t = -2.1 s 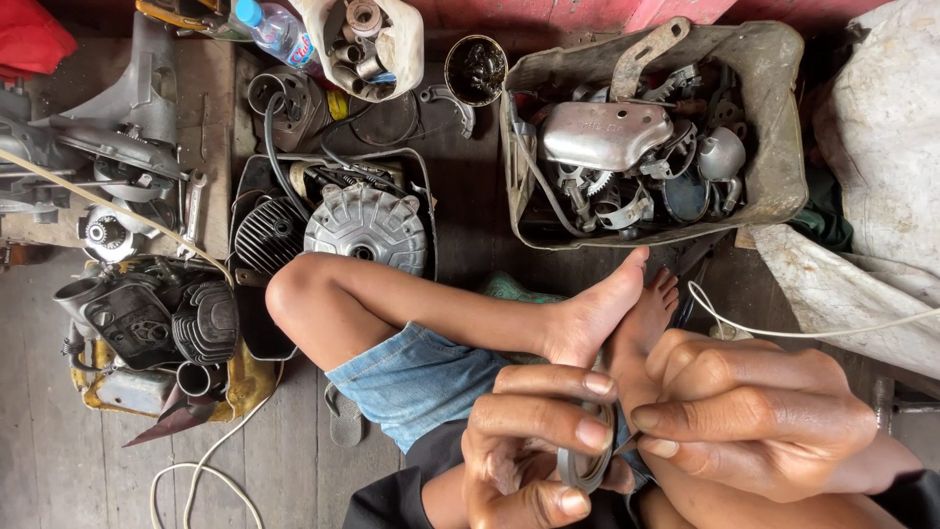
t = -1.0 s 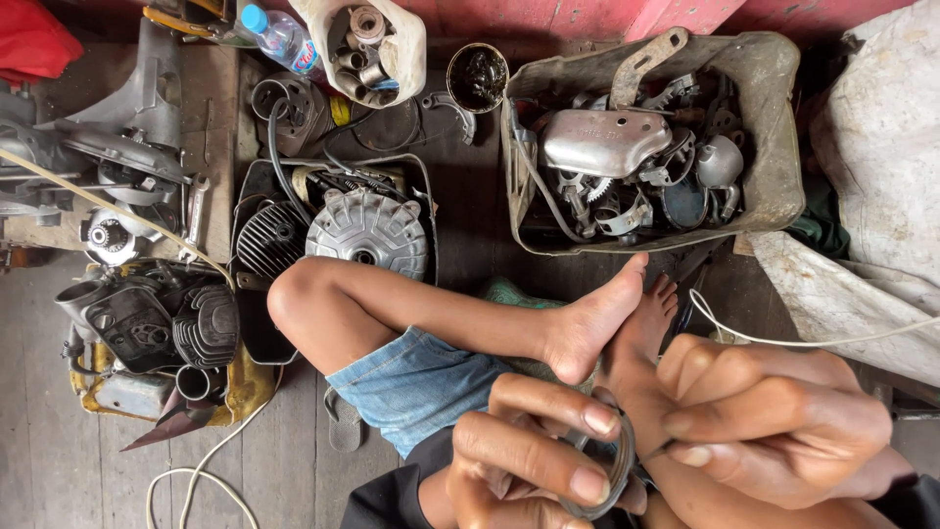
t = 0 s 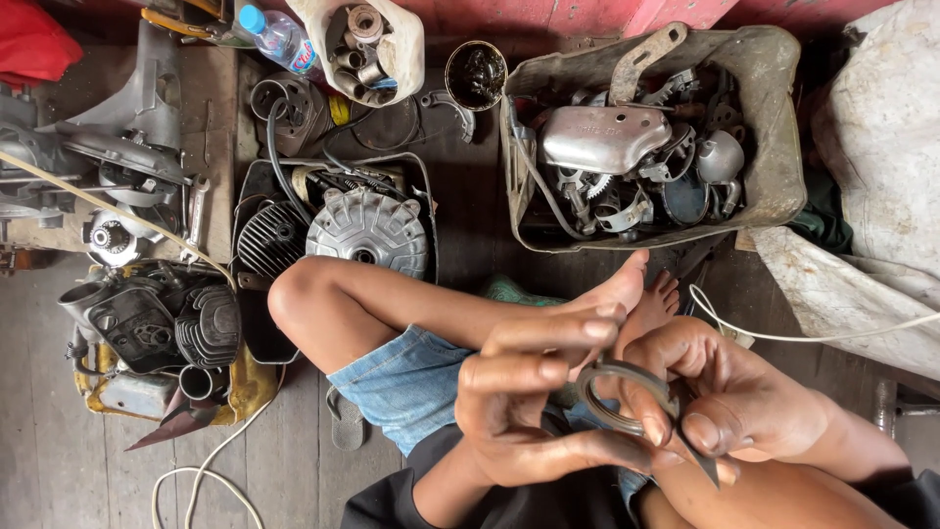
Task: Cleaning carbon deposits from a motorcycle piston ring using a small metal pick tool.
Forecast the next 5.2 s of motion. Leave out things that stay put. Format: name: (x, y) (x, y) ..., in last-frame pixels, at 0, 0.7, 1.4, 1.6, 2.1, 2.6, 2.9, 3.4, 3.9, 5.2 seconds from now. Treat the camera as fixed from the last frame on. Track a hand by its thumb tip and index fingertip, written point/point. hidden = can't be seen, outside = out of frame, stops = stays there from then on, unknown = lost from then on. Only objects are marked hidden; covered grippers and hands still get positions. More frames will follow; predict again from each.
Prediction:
grey metal ring: (626, 400) (620, 423) (604, 437) (600, 433) (586, 430) (587, 438) (584, 442) (584, 433) (577, 430) (578, 421)
small flat dark scraper: (696, 447) (691, 406) (652, 422) (641, 415) (622, 413) (626, 418) (624, 414) (629, 410) (627, 392) (624, 409)
left hand: (630, 470)/(557, 377) (595, 467)/(568, 428) (615, 494)/(581, 464) (618, 491)/(579, 475) (614, 480)/(563, 495) (626, 475)/(561, 498) (606, 476)/(564, 506) (633, 463)/(564, 497) (617, 463)/(560, 496) (625, 447)/(567, 494)
right hand: (696, 430)/(662, 428) (684, 435)/(670, 419) (653, 426)/(656, 393) (647, 415)/(651, 399) (644, 407)/(641, 403) (656, 416)/(644, 399) (655, 407)/(642, 392) (664, 408)/(645, 394) (643, 401)/(628, 385) (651, 405)/(643, 392)

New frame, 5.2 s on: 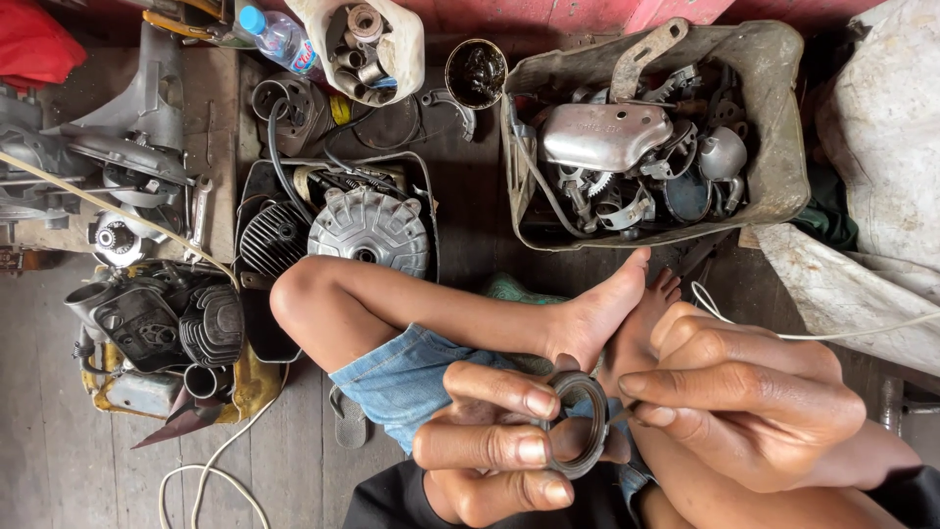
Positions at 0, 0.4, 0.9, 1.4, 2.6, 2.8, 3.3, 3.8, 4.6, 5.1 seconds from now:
grey metal ring: (574, 423) (579, 424) (606, 421) (625, 402) (646, 451) (643, 443) (633, 442) (631, 437) (623, 433) (623, 427)
small flat dark scraper: (621, 411) (621, 435) (624, 441) (704, 425) (754, 418) (707, 419) (672, 399) (657, 403) (666, 395) (651, 396)
left hand: (621, 449)/(562, 497) (622, 460)/(557, 493) (600, 483)/(572, 415) (598, 448)/(621, 350) (611, 476)/(648, 411) (617, 465)/(627, 407) (606, 469)/(609, 416) (608, 466)/(620, 409) (618, 465)/(630, 406) (620, 452)/(633, 386)
right hand: (648, 407)/(640, 394) (654, 428)/(637, 417) (648, 440)/(643, 419) (710, 444)/(732, 397) (775, 427)/(792, 383) (721, 425)/(743, 395) (691, 412)/(694, 388) (686, 409)/(698, 393) (691, 400)/(714, 396) (670, 409)/(690, 395)

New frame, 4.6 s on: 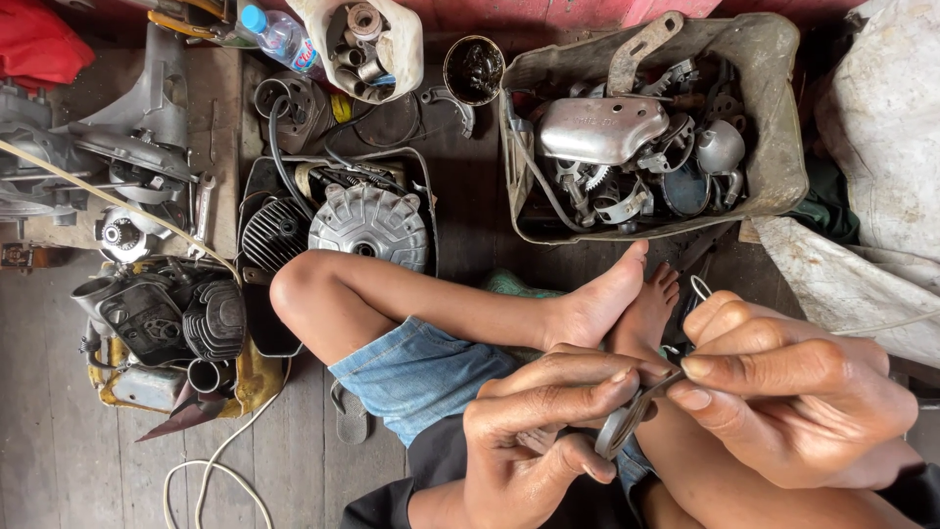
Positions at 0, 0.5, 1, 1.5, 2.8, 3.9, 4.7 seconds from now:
grey metal ring: (621, 420) (622, 415) (506, 360) (452, 402) (398, 330) outside outside
small flat dark scraper: (664, 384) (649, 384) (730, 406) (651, 301) (687, 302) (672, 288) (673, 271)
left hand: (617, 454)/(628, 392) (619, 441)/(631, 374) (520, 395)/(499, 326) (470, 427)/(430, 372) (425, 350)/(374, 313) outside outside
right hand: (689, 388)/(712, 383) (668, 397)/(688, 381) (738, 423)/(766, 368) (666, 326)/(658, 287) (703, 317)/(683, 296) (679, 297)/(674, 289) (680, 274)/(677, 271)

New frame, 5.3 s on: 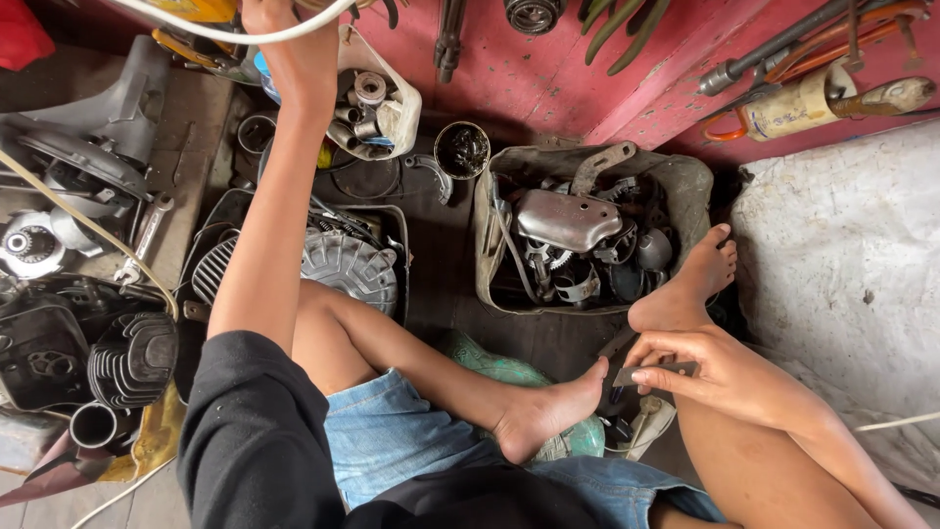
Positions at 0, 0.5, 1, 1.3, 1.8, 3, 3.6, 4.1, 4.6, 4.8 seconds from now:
cylindrical metal socket: hidden hidden hidden hidden hidden hidden hidden (341, 157) (313, 160) (341, 157)
crumpled pale wad: (389, 118) (389, 118) (389, 118) (373, 122) (346, 128) (383, 209) stops
left hand: (330, 0)/outside (329, 54)/(315, 48) (365, 155)/(343, 139) (399, 152)/(348, 139) (340, 135)/(334, 135) (378, 166)/(359, 156) (357, 167)/(347, 152) (328, 163)/(339, 162) (310, 172)/(336, 141) (339, 171)/(340, 144)
right hand: (637, 380)/(629, 377) (637, 387)/(629, 380) (639, 387)/(628, 386) (646, 384)/(635, 384) (657, 387)/(646, 381) (658, 386)/(649, 384) (663, 382)/(649, 376) stops

